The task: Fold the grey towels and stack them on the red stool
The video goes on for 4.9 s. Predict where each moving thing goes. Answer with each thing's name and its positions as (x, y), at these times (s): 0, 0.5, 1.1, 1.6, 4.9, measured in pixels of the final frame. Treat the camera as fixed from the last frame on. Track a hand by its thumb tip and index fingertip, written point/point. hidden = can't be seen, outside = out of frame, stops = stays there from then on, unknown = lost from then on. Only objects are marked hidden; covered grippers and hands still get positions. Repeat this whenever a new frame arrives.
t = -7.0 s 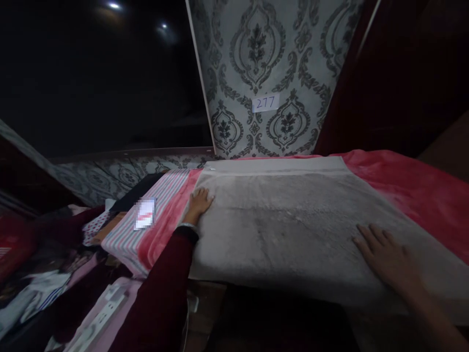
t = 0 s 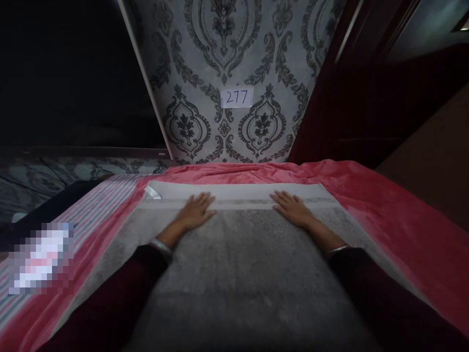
grey towel: (236, 256) (236, 256) (236, 256) (236, 256) (223, 248)
left hand: (213, 211)/(214, 199) (176, 206)/(173, 197) (181, 230)/(181, 217) (182, 259)/(183, 241) (138, 202)/(138, 208)
right hand: (275, 207)/(271, 196) (314, 200)/(314, 195) (315, 233)/(313, 217) (316, 256)/(314, 237) (316, 203)/(317, 195)

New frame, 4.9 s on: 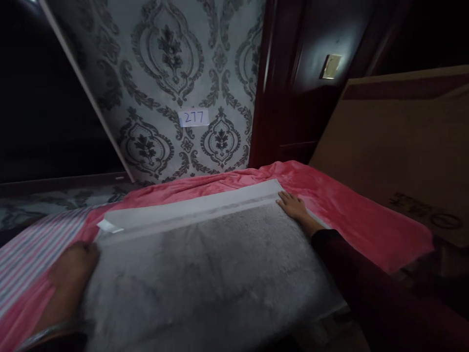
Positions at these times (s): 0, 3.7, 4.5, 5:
grey towel: (205, 269) (226, 269) stops
left hand: (90, 243)/(90, 252) (107, 220)/(103, 227) (100, 219)/(102, 226) (100, 217)/(104, 225)

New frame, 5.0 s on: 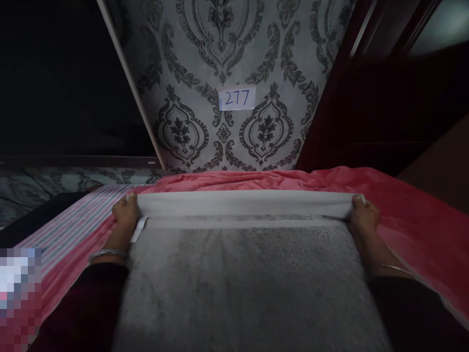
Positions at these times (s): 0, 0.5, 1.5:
left hand: (133, 196)/(135, 204) (143, 193)/(142, 186) (164, 197)/(155, 189)

